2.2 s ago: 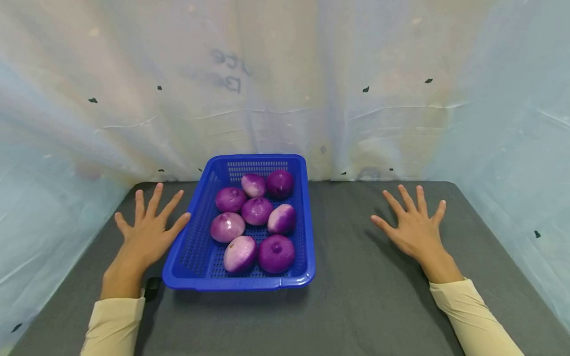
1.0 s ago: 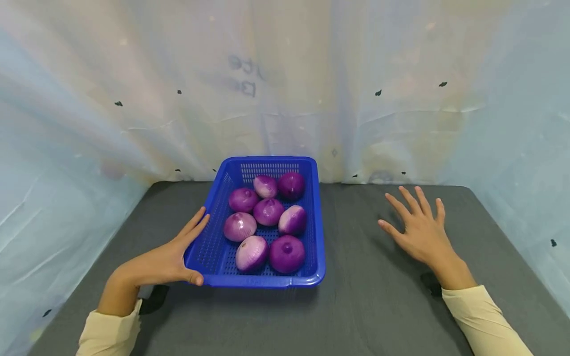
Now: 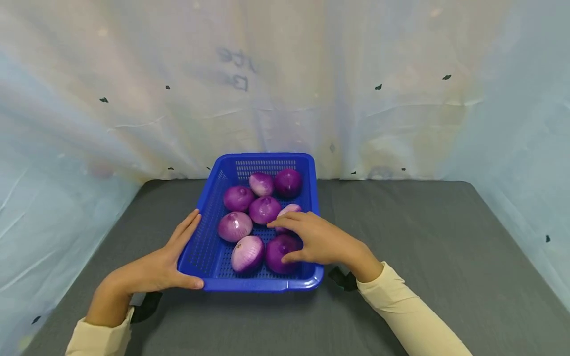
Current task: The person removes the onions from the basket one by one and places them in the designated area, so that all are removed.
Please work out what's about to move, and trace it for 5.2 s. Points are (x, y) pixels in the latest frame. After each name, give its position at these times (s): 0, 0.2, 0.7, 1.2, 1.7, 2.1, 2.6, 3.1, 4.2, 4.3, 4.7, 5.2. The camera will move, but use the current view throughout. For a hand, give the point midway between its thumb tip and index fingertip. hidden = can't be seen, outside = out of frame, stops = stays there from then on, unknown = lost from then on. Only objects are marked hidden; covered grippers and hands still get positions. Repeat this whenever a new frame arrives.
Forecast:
peeled purple onion: (282, 254) (282, 254) (282, 261) (282, 263) (282, 261) (280, 249) (284, 227) (315, 195) (348, 183) (349, 183) (351, 185) (348, 188)
right hand: (270, 245) (273, 254) (279, 262) (275, 264) (276, 261) (272, 249) (279, 225) (312, 192) (344, 179) (346, 179) (348, 180) (345, 185)

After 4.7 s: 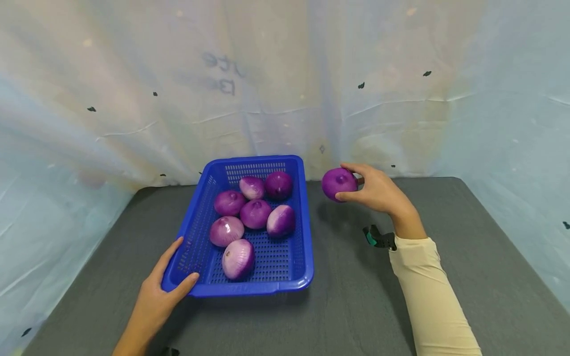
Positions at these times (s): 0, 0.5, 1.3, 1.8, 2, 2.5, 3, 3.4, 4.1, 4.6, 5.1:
peeled purple onion: (339, 185) (336, 189) (335, 198) stops
peeled purple and white onion: (281, 221) (281, 221) (281, 221) (281, 221) (281, 221) (281, 221) (281, 221) (281, 221) (281, 221) (279, 224) (264, 248)
right hand: (336, 180) (333, 185) (333, 192) (334, 197) (335, 199) (336, 199) (335, 199) (336, 199) (326, 186) (269, 223) (263, 239)

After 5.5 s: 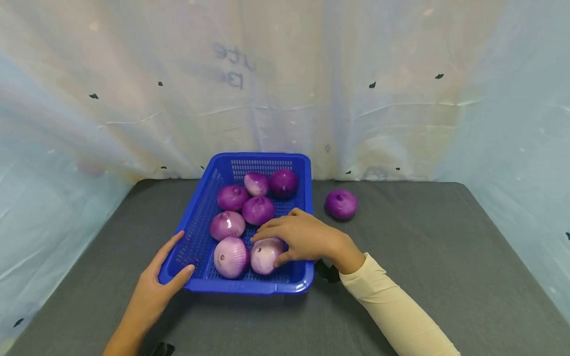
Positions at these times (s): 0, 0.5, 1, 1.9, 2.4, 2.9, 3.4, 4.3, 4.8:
peeled purple and white onion: (267, 255) (252, 248) (263, 253) (265, 244) (269, 248) (265, 234) (280, 217) (319, 192) (359, 177)
right hand: (260, 253) (255, 238) (253, 258) (251, 249) (259, 250) (256, 234) (273, 217) (314, 190) (354, 176)

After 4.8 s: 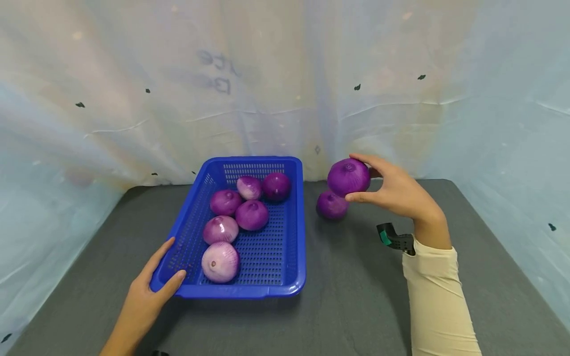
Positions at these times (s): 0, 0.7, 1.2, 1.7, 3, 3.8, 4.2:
peeled purple and white onion: (349, 178) (381, 175) (383, 180) (380, 187) (375, 202) stops
right hand: (345, 178) (378, 173) (379, 178) (376, 185) (371, 200) stops

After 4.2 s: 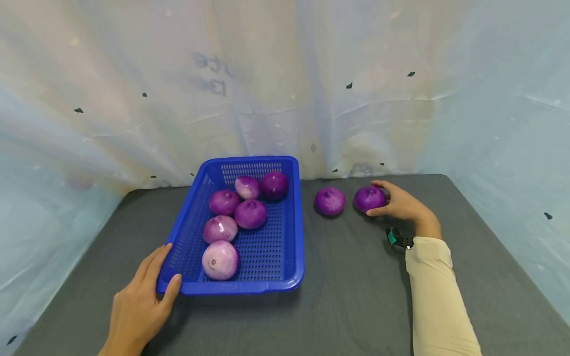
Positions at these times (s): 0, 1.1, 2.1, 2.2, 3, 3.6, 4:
peeled purple and white onion: (220, 260) (220, 260) (219, 262) (221, 258) (235, 266) (234, 264) (223, 249)
right hand: (366, 196) (225, 233) (213, 255) (215, 250) (220, 275) (228, 268) (214, 254)

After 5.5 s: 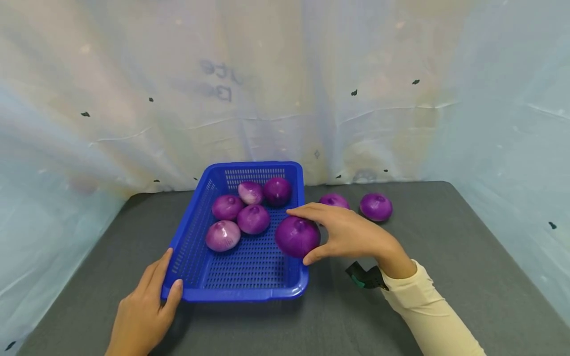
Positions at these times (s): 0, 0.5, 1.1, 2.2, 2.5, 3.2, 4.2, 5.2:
peeled purple and white onion: (297, 236) (320, 218) (346, 200) (395, 188) (402, 188) (412, 194) (413, 203) (414, 205)
right hand: (291, 238) (315, 220) (341, 200) (390, 186) (397, 186) (406, 192) (410, 202) (411, 203)

